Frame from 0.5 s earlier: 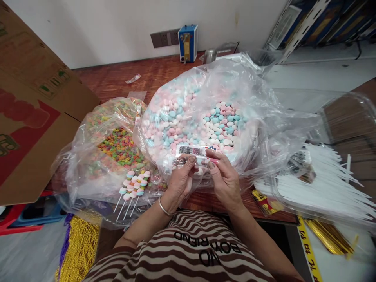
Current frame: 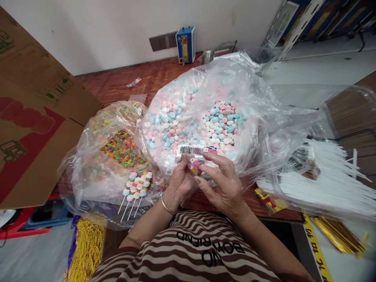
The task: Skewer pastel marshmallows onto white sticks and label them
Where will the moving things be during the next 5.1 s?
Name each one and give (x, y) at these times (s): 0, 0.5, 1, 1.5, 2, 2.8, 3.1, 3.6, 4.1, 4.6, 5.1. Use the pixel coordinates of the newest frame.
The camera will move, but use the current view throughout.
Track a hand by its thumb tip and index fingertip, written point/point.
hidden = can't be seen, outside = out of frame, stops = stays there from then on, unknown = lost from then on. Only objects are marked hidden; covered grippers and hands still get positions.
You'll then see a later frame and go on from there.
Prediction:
clear printed candy wrapper: (190, 162) (193, 162) (193, 162) (190, 163) (190, 163) (87, 190) (53, 229) (82, 211) (127, 180) (146, 171) (150, 165)
pastel marshmallow skewer: (145, 189) (145, 189) (145, 189) (145, 189) (145, 189) (145, 189) (145, 189) (143, 186) (161, 176) (176, 177) (181, 174)
left hand: (190, 151)/(190, 157) (190, 156)/(190, 157) (193, 156)/(190, 158) (192, 154)/(191, 157) (191, 154)/(189, 157) (81, 183)/(83, 189) (49, 228)/(50, 230) (75, 204)/(79, 210) (122, 172)/(124, 180) (141, 163)/(142, 169) (153, 159)/(153, 161)
right hand: (199, 176)/(196, 167) (198, 171)/(196, 165) (206, 168)/(197, 165) (197, 176)/(194, 166) (201, 172)/(193, 169) (160, 192)/(155, 192) (122, 214)/(124, 216) (144, 194)/(145, 195) (183, 193)/(175, 187) (204, 198)/(193, 190) (202, 192)/(199, 190)

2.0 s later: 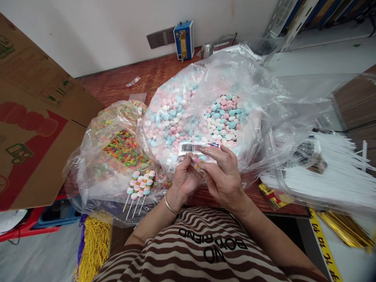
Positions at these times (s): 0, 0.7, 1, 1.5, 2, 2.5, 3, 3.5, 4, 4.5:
clear printed candy wrapper: (192, 161) (92, 189) (61, 227) (88, 209) (130, 179) (148, 169) (152, 163) (156, 162) (162, 162) (163, 163)
pastel marshmallow skewer: (148, 186) (148, 186) (148, 186) (147, 184) (164, 174) (178, 175) (184, 171) (182, 175) (188, 172) (187, 173)
left hand: (193, 152)/(191, 155) (85, 182)/(87, 188) (57, 227)/(59, 228) (81, 203)/(85, 209) (125, 171)/(127, 178) (144, 162)/(144, 167) (155, 157)/(155, 159) (160, 154)/(160, 160) (163, 155)/(163, 158) (171, 155)/(169, 160)
right hand: (203, 169)/(195, 167) (163, 190)/(158, 190) (126, 212)/(129, 215) (147, 193)/(148, 193) (186, 191)/(178, 185) (207, 195)/(196, 187) (205, 189)/(202, 187) (197, 192)/(198, 195) (205, 189)/(205, 196) (203, 191)/(203, 196)

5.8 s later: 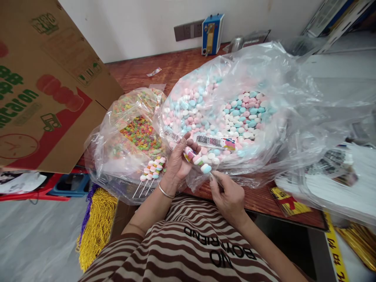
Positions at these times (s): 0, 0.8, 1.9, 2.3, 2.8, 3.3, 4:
clear printed candy wrapper: (181, 144) (186, 144) (200, 151) (203, 151) (197, 150) (206, 149) (206, 149)
pastel marshmallow skewer: (198, 161) (200, 161) (205, 161) (206, 161) (201, 158) (208, 156) (208, 155)
left hand: (186, 137)/(188, 134) (196, 136)/(195, 141) (206, 141)/(207, 146) (205, 138)/(206, 143) (193, 133)/(201, 139) (211, 144)/(210, 142) (205, 139)/(207, 140)
right hand: (213, 179)/(210, 174) (209, 174)/(203, 182) (212, 172)/(210, 180) (209, 172)/(208, 182) (212, 175)/(207, 182) (216, 170)/(213, 174) (216, 172)/(211, 175)

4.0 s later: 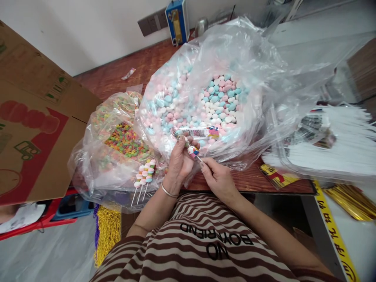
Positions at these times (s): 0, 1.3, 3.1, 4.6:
clear printed candy wrapper: (187, 144) (189, 143) (191, 143) (184, 151)
pastel marshmallow skewer: (191, 149) (192, 148) (193, 146) (185, 155)
right hand: (202, 165)/(198, 168) (204, 161)/(201, 171) (204, 163)/(209, 173) (246, 166)/(244, 168)

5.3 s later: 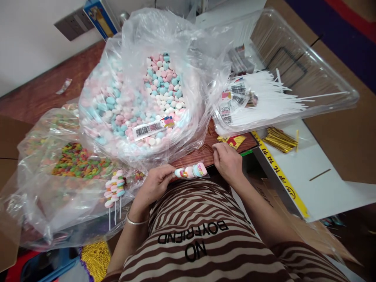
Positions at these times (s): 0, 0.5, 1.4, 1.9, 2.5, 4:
clear printed candy wrapper: (192, 172) (191, 171) (197, 172) (199, 174) (195, 157) (188, 142)
pastel marshmallow skewer: (189, 172) (189, 171) (194, 172) (196, 175) (193, 158) (185, 145)
gold twist tie: hidden hidden (216, 137) (219, 140) (182, 166) (178, 157)
left hand: (176, 174)/(181, 178) (176, 173)/(180, 179) (180, 173)/(183, 176) (181, 174)/(186, 177) (179, 166)/(185, 160) (176, 159)/(180, 154)
right hand: (216, 150)/(212, 148) (211, 146)/(212, 149) (216, 143)/(212, 144) (220, 145)/(218, 145) (189, 174)/(179, 168) (182, 159)/(186, 162)

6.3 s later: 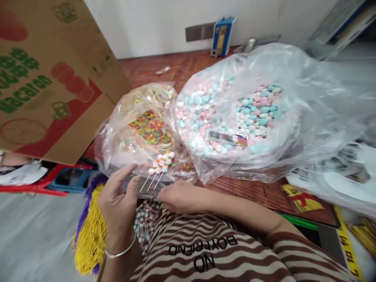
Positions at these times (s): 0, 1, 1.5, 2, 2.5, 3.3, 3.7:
clear printed candy wrapper: (227, 138) (227, 138) (222, 145) (216, 146) (211, 150) (211, 150) (202, 151)
left hand: (137, 180)/(134, 167) (248, 161)/(249, 152) (233, 136)/(227, 139) (219, 135)/(213, 145) (217, 140)/(208, 148) (220, 143)/(211, 146) (204, 135)/(204, 145)
right hand: (163, 204)/(163, 206) (249, 128)/(243, 122) (243, 140)/(241, 146) (262, 143)/(239, 149) (242, 147)/(230, 149) (233, 149)/(228, 154) (223, 160)/(218, 152)

